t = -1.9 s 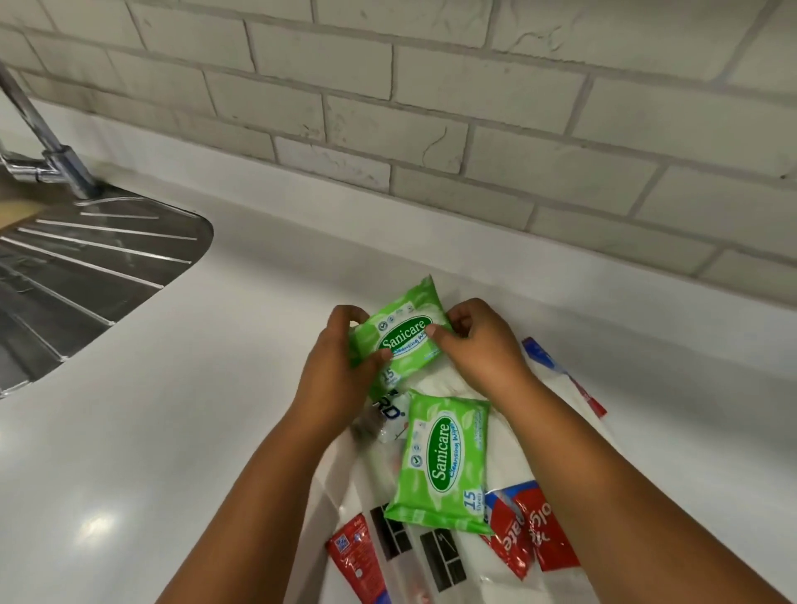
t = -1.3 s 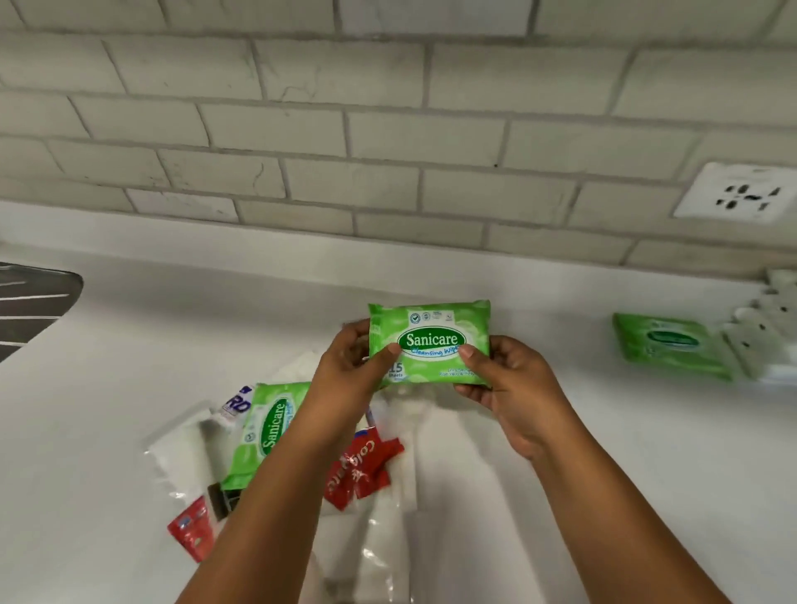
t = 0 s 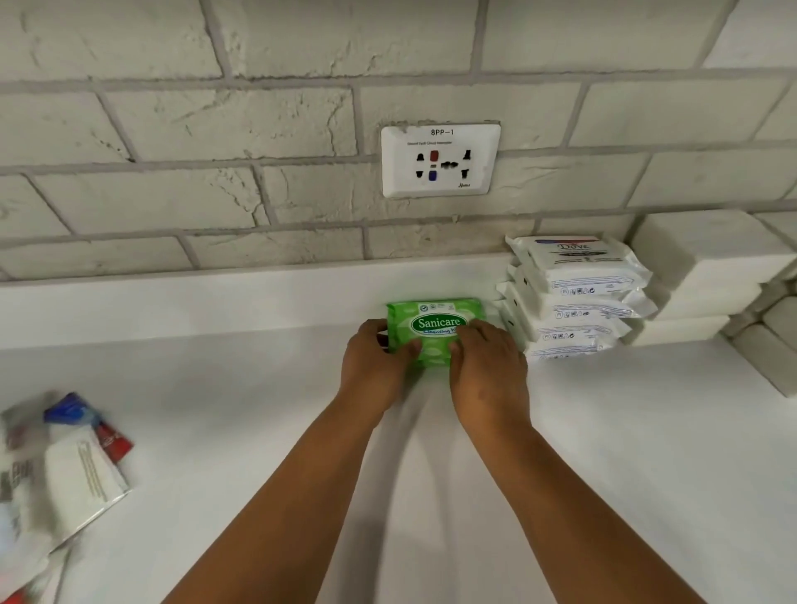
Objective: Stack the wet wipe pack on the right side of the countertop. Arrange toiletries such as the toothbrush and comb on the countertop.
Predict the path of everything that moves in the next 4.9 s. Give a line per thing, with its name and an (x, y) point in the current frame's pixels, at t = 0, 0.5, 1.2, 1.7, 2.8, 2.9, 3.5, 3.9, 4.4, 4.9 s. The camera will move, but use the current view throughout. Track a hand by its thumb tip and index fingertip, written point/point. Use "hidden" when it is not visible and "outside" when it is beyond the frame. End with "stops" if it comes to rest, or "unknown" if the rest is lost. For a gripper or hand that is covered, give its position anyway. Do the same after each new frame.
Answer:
green Sanicare wet wipe pack: (436, 329) (419, 339) (419, 339) (419, 339) (419, 339) (419, 339) (419, 339) (419, 339) hidden hidden
green Sanicare wet wipe pack: outside outside outside outside (426, 364) (440, 333) (434, 319) (428, 318) (437, 317) (437, 317)
left hand: (417, 339)/(395, 323) (274, 359)/(256, 341) outside outside (377, 378)/(376, 367) (395, 347)/(393, 337) (393, 323)/(387, 318) (396, 320)/(388, 310) (257, 335)/(241, 322) outside
right hand: (459, 350)/(461, 340) (313, 392)/(336, 361) outside outside (448, 374)/(452, 377) (458, 338)/(471, 351) (454, 323)/(488, 313) (434, 328)/(451, 310) (339, 352)/(365, 318) (11, 515)/(56, 473)

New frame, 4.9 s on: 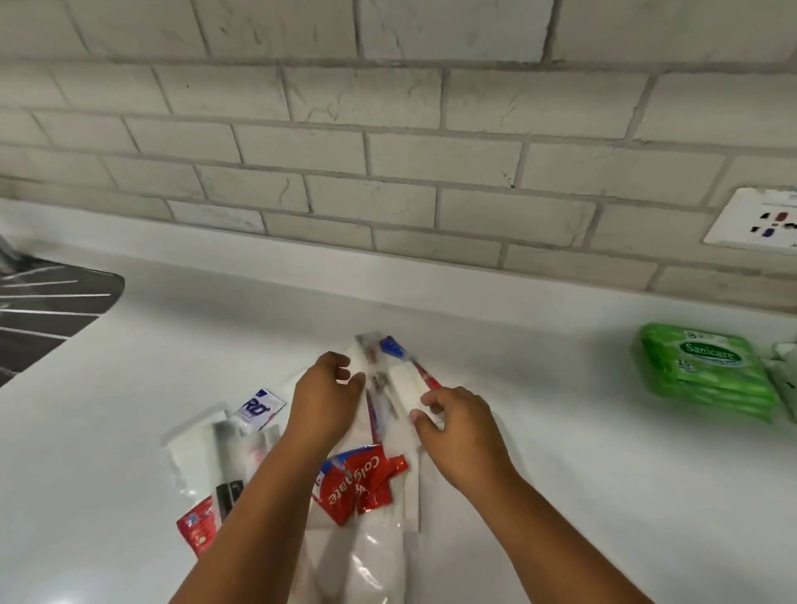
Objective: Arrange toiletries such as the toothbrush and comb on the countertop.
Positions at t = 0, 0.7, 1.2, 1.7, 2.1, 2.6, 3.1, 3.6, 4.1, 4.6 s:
toothbrush in clear sleeve: (382, 392) (389, 404) (512, 445) (574, 462) (587, 443) (619, 410) (629, 403) stops
toothbrush in clear sleeve: (255, 458) (255, 458) (255, 458) (255, 458) (255, 458) (255, 458) (255, 458) (255, 458) (255, 458) (278, 508)
left hand: (360, 371)/(348, 360) (380, 358)/(378, 383) (517, 422)/(507, 421) (588, 441)/(578, 413) (611, 442)/(595, 393) (629, 401)/(620, 360) (632, 396)/(624, 358) (617, 395)/(597, 364) (385, 419)/(373, 389) (256, 468)/(236, 428)
right hand: (414, 403)/(423, 386) (370, 432)/(388, 398) (538, 542)/(518, 504) (596, 551)/(588, 525) (608, 519)/(595, 485) (647, 470)/(635, 445) (645, 462)/(634, 429) (647, 463)/(644, 434) (419, 483)/(433, 441) (243, 518)/(293, 484)

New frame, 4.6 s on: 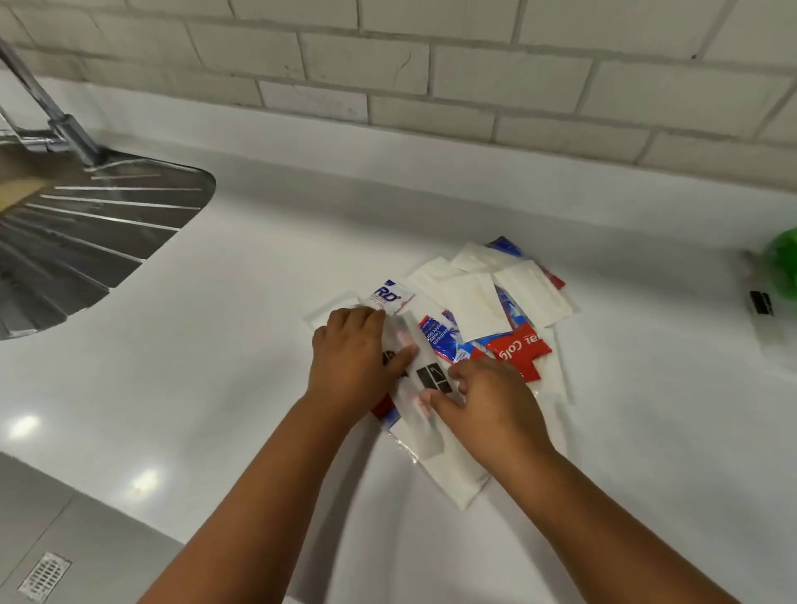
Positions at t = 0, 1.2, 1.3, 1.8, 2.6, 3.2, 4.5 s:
toothbrush in clear sleeve: (433, 380) (626, 354) (659, 351) (735, 311) (738, 300) (726, 298) (726, 298)
toothbrush in clear sleeve: (403, 401) (403, 401) (403, 401) (403, 401) (403, 401) (403, 401) (391, 364)
left hand: (414, 345)/(382, 312) (633, 333)/(614, 316) (663, 330)/(639, 314) (743, 293)/(707, 271) (759, 319)/(743, 285) (739, 317)/(709, 279) (386, 351)/(358, 327)
right hand: (419, 382)/(446, 361) (631, 391)/(657, 377) (671, 396)/(697, 381) (768, 358)/(777, 343) (782, 336)/(759, 318) (785, 350)/(788, 319) (396, 392)/(413, 371)

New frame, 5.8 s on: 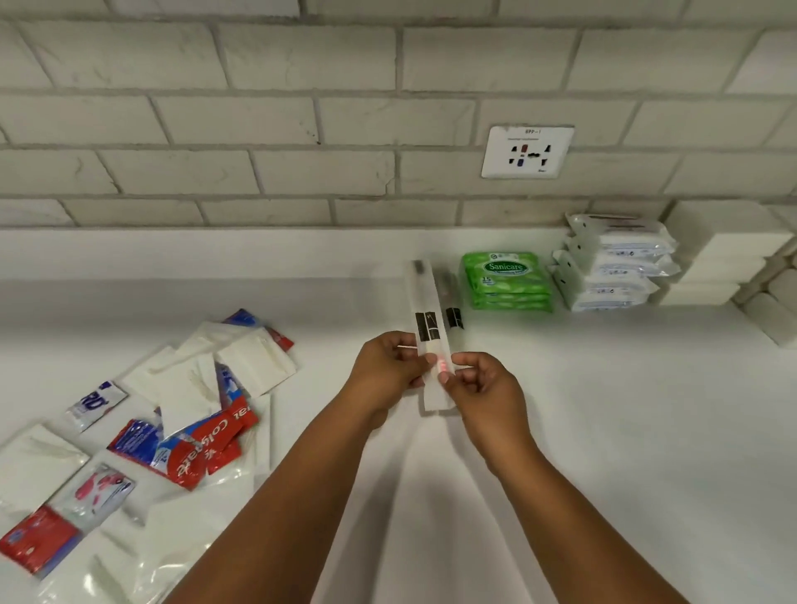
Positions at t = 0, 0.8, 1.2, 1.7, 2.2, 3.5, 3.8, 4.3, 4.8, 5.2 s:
toothbrush in clear sleeve: (428, 330) (442, 317) stops
white cotton pad and swab packet: (257, 361) (257, 361) (257, 361) (257, 361) (255, 356) (384, 292) (382, 289) (372, 297) stops
white cotton pad and swab packet: (209, 339) (209, 339) (209, 339) (209, 339) (209, 339) (209, 339) (209, 339) (236, 333) (226, 329) (243, 303)
left hand: (435, 360)/(424, 347) (439, 328)/(422, 314) (434, 326)/(416, 318) (273, 353)/(261, 345) (241, 356)/(212, 337) (371, 302)/(370, 296) (363, 289)/(358, 278) (225, 332)/(191, 324) (212, 324)/(192, 309) (231, 288)/(229, 262)
right hand: (438, 369)/(449, 359) (459, 342)/(468, 332) (455, 343)/(462, 332) (343, 359)/(351, 340) (256, 363)/(290, 344) (378, 342)/(384, 322) (374, 321)/(384, 312) (244, 339)/(262, 314) (243, 344)/(264, 321) (270, 308)/(278, 300)

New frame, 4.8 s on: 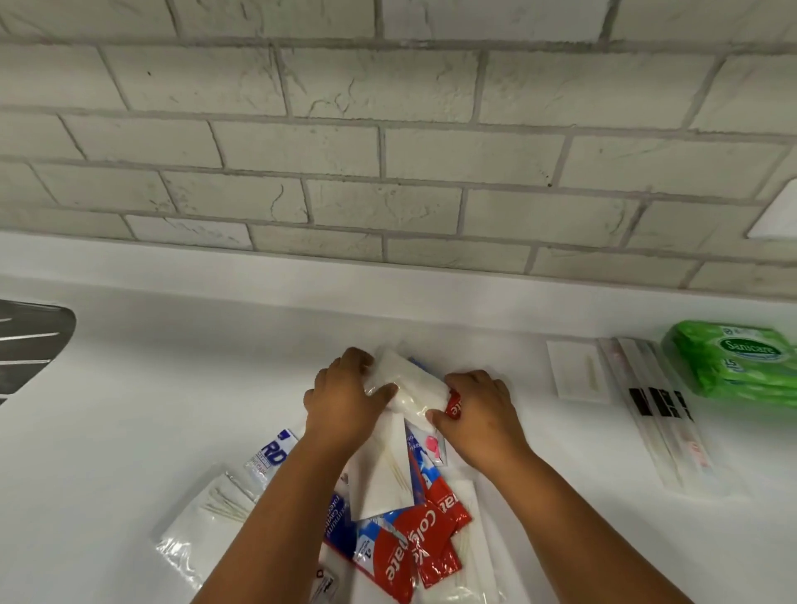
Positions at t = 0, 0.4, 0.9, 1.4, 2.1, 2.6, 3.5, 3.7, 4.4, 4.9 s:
white cotton pad and swab packet: (408, 387) (448, 366) (558, 358) (582, 368) (587, 368) (586, 362) (588, 383) (588, 383) (588, 383) hidden
white cotton pad and swab packet: (381, 468) (381, 468) (381, 468) (381, 468) (381, 468) (381, 468) (380, 473) (381, 473) (448, 429) (582, 375)
left hand: (395, 381)/(370, 358) (431, 346)/(431, 314) (530, 355)/(521, 343) (559, 360)/(547, 351) (580, 401)/(571, 366) (571, 392)/(563, 371) (349, 460)/(339, 445) (358, 474)/(341, 471) (428, 432)/(410, 416) (557, 377)/(553, 369)
right hand: (425, 407)/(441, 379) (470, 374)/(475, 362) (576, 371)/(590, 365) (600, 373)/(606, 367) (594, 411)/(597, 392) (616, 394)/(594, 375) (405, 484)/(430, 461) (390, 489)/(431, 460) (466, 450)/(489, 422) (606, 392)/(619, 368)

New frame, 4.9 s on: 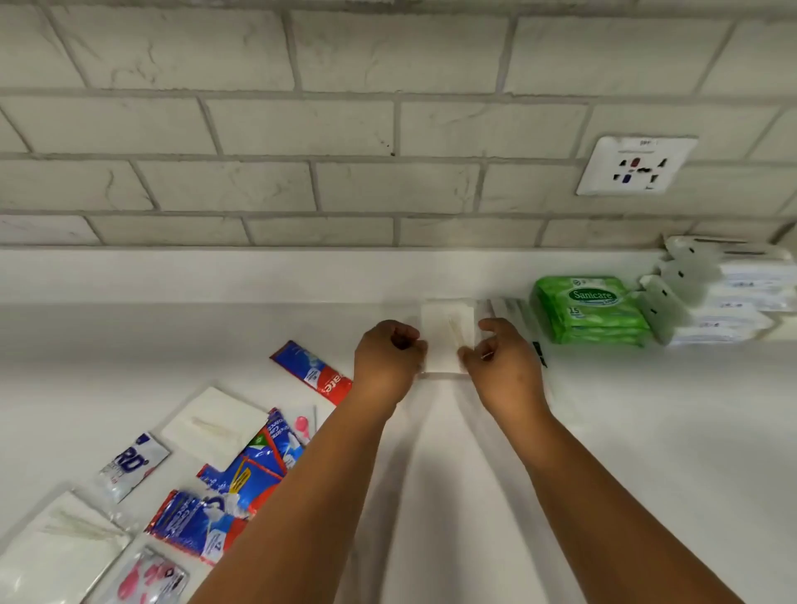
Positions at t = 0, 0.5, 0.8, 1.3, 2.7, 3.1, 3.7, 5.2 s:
white cotton pad and swab packet: (213, 427) (213, 427) (213, 427) (213, 427) (275, 356) (425, 313) (451, 323) (456, 372)
left hand: (421, 341)/(418, 334) (429, 329)/(428, 323) (424, 322)/(422, 325) (284, 335)/(286, 336) (244, 326)/(232, 311) (403, 319)/(396, 308) (435, 328)/(426, 322) outside/(220, 567)
right hand: (463, 349)/(477, 326) (471, 326)/(475, 323) (471, 326)/(476, 329) (351, 338)/(359, 332) (298, 358)/(308, 361) (435, 315)/(449, 312) (464, 321)/(475, 310) outside/(351, 528)

